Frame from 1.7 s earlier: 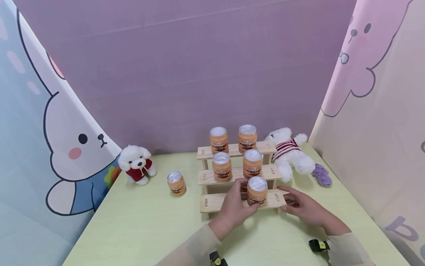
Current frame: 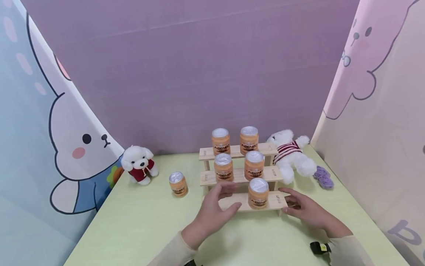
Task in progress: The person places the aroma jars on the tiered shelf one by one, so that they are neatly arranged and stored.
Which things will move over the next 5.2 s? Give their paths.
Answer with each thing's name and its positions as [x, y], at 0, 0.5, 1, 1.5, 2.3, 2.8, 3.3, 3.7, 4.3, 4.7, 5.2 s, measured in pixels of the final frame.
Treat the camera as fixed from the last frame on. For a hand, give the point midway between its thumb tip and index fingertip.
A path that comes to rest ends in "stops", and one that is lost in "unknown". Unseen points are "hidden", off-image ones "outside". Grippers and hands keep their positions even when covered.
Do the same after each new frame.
left hand: [236, 194] [203, 179] [176, 170] [171, 172] [175, 178] [177, 180] [177, 181] [176, 180] [176, 177] [176, 174] [180, 176]

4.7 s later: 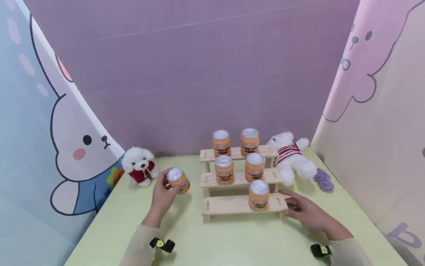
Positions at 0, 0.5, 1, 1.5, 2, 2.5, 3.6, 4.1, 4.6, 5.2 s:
orange aroma jar with silver lid: [178, 180] [182, 182] [189, 187] [198, 192] [210, 197] [220, 197] [225, 198] stops
left hand: [177, 176] [181, 178] [189, 183] [199, 189] [212, 193] [222, 194] [228, 195] [225, 197] [224, 198] [223, 200]

